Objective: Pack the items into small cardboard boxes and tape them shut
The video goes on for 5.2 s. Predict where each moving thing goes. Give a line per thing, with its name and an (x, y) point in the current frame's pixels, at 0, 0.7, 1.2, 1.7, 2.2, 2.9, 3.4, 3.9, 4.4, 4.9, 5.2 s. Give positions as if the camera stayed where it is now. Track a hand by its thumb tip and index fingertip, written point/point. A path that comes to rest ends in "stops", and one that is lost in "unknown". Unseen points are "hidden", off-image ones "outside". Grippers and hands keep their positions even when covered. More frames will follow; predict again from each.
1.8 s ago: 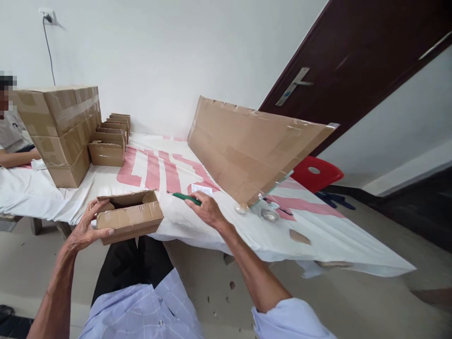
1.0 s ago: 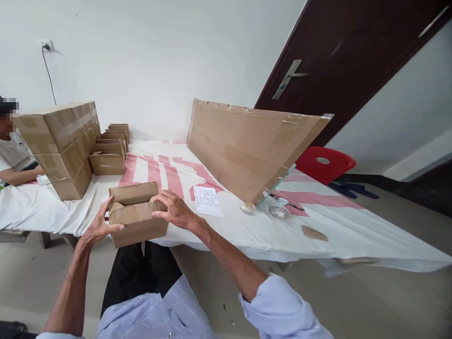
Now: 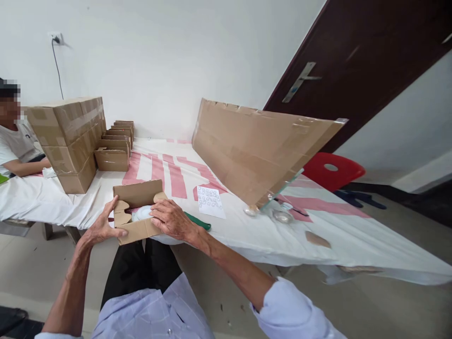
small cardboard box: (141, 215) (142, 214) (145, 214) (146, 215) (146, 217) (134, 193) (135, 184) stops
pack of wet wipes: (142, 213) (142, 213) (142, 213) (141, 217) (137, 219) (156, 178) (153, 223) (143, 217) (146, 223) (149, 220) (155, 197)
left hand: (128, 231)/(119, 195) (127, 232)/(117, 195) (119, 240)/(111, 199) (131, 238)/(117, 202) (130, 240)/(116, 203) (129, 206)/(122, 181) (136, 236)/(129, 198) (127, 213)/(121, 201) (124, 217)/(130, 216) (122, 214)/(130, 213) (115, 190)/(124, 182)
right hand: (153, 219)/(150, 220) (163, 210)/(164, 210) unknown

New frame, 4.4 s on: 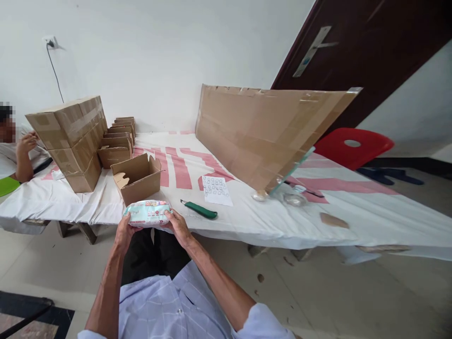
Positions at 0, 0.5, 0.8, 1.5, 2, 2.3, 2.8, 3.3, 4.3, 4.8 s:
small cardboard box: (138, 180) (138, 180) (138, 180) (138, 180) (138, 180) (138, 180) (138, 180) (138, 180) (152, 192) (154, 195)
pack of wet wipes: (148, 214) (148, 209) (146, 186) (141, 185) (141, 188) (142, 188) (140, 168) (129, 203) (99, 199) (118, 170)
left hand: (130, 211)/(136, 210) (127, 208)/(135, 207) (117, 185)/(125, 178) (119, 182)/(127, 180) (121, 184)/(128, 186) (121, 183)/(129, 186) (114, 167)/(123, 163) (114, 216)/(107, 188) (96, 202)/(87, 193) (116, 174)/(109, 165)
right hand: (165, 211)/(160, 212) (166, 208)/(160, 207) (165, 200)/(160, 185) (157, 187)/(154, 186) (155, 188)/(152, 188) (156, 187)/(152, 188) (162, 168)/(154, 164) (153, 201)/(146, 181) (170, 195)/(166, 202) (176, 199)/(165, 201)

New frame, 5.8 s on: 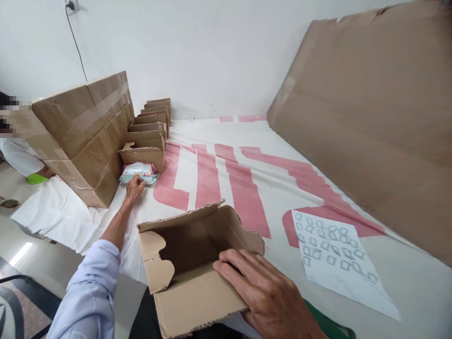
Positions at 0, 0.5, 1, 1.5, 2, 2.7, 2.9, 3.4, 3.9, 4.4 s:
small cardboard box: (198, 264) (192, 263) (186, 250) (187, 299) (191, 324) (189, 306) (190, 291) (186, 295) (186, 312) (172, 259)
left hand: (144, 182)/(143, 184) (148, 185)/(145, 182) (144, 279)/(143, 219) (145, 325)/(137, 241) (157, 309)/(127, 238) (110, 286)/(125, 266) (113, 287)/(130, 269) (144, 327)/(131, 254) outside/(123, 248) (136, 274)/(125, 246)
right hand: (251, 283)/(215, 269) (241, 277)/(215, 273) (229, 273)/(209, 271) (231, 330)/(198, 297) outside/(191, 314) (231, 338)/(197, 310) (229, 326)/(195, 294) (227, 332)/(208, 296) outside/(220, 310) (204, 280)/(190, 260)

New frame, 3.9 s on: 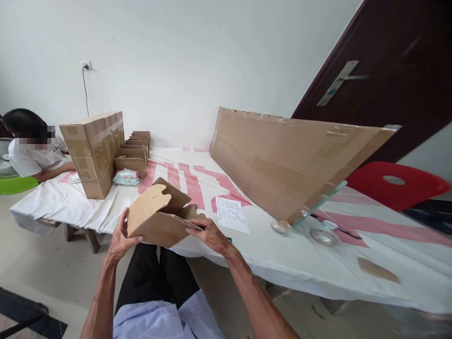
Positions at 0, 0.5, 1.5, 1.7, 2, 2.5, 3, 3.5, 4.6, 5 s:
small cardboard box: (162, 216) (156, 204) (136, 188) (132, 182) (132, 174) (132, 172) (130, 172) (126, 178) stops
green utility knife: (217, 231) (217, 231) (217, 231) (217, 231) (217, 231) (217, 231) (217, 231) (217, 231) (207, 223) (208, 225)
left hand: (142, 236)/(127, 208) (134, 224)/(125, 214) (140, 206)/(134, 208) (137, 199)/(132, 203) (136, 191)/(132, 196) (136, 186)/(132, 191) (134, 190)/(131, 191) (144, 209)/(143, 202) (151, 216)/(152, 209) (153, 222)/(155, 219)
right hand: (183, 228)/(178, 224) (172, 216)/(165, 209) (149, 215)/(149, 203) (144, 209)/(146, 197) (139, 203)/(142, 191) (142, 209)/(139, 199) (133, 244)/(127, 238) (166, 229)/(161, 228) (208, 228)/(209, 227) (209, 229)/(210, 229)

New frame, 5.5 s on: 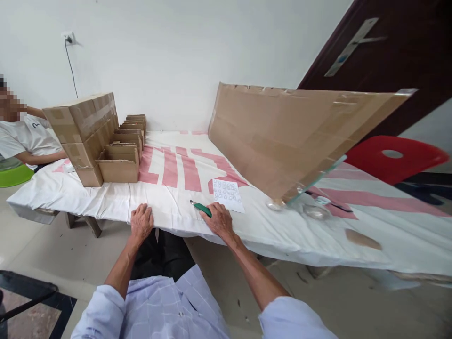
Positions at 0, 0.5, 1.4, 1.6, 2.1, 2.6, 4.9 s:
green utility knife: (203, 208) (203, 210) (203, 210) (202, 209) (202, 210) (200, 207) (207, 195)
left hand: (150, 215)/(154, 210) (135, 213)/(131, 205) (81, 213)/(79, 213) (102, 213)/(103, 207) (116, 213)/(115, 210) (135, 208)/(137, 203) unknown
right hand: (202, 211)/(206, 211) (203, 212)/(206, 213) (202, 213)/(205, 212) (201, 212)/(204, 212) (201, 212)/(203, 214) (200, 210)/(203, 211) (203, 200)/(209, 199)

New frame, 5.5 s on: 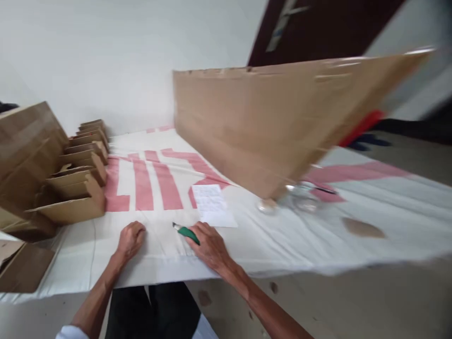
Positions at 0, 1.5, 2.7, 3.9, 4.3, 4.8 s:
green utility knife: (188, 234) (181, 228) stops
small taped cardboard box: (23, 266) (23, 266) (9, 270) (53, 263) (108, 244) (108, 241)
left hand: (140, 232)/(145, 234) (131, 232)/(136, 229) (7, 298)/outside outside (68, 288)/(62, 251) (47, 291)/(45, 279)
right hand: (188, 235)/(187, 234) (182, 230)/(182, 226) stops

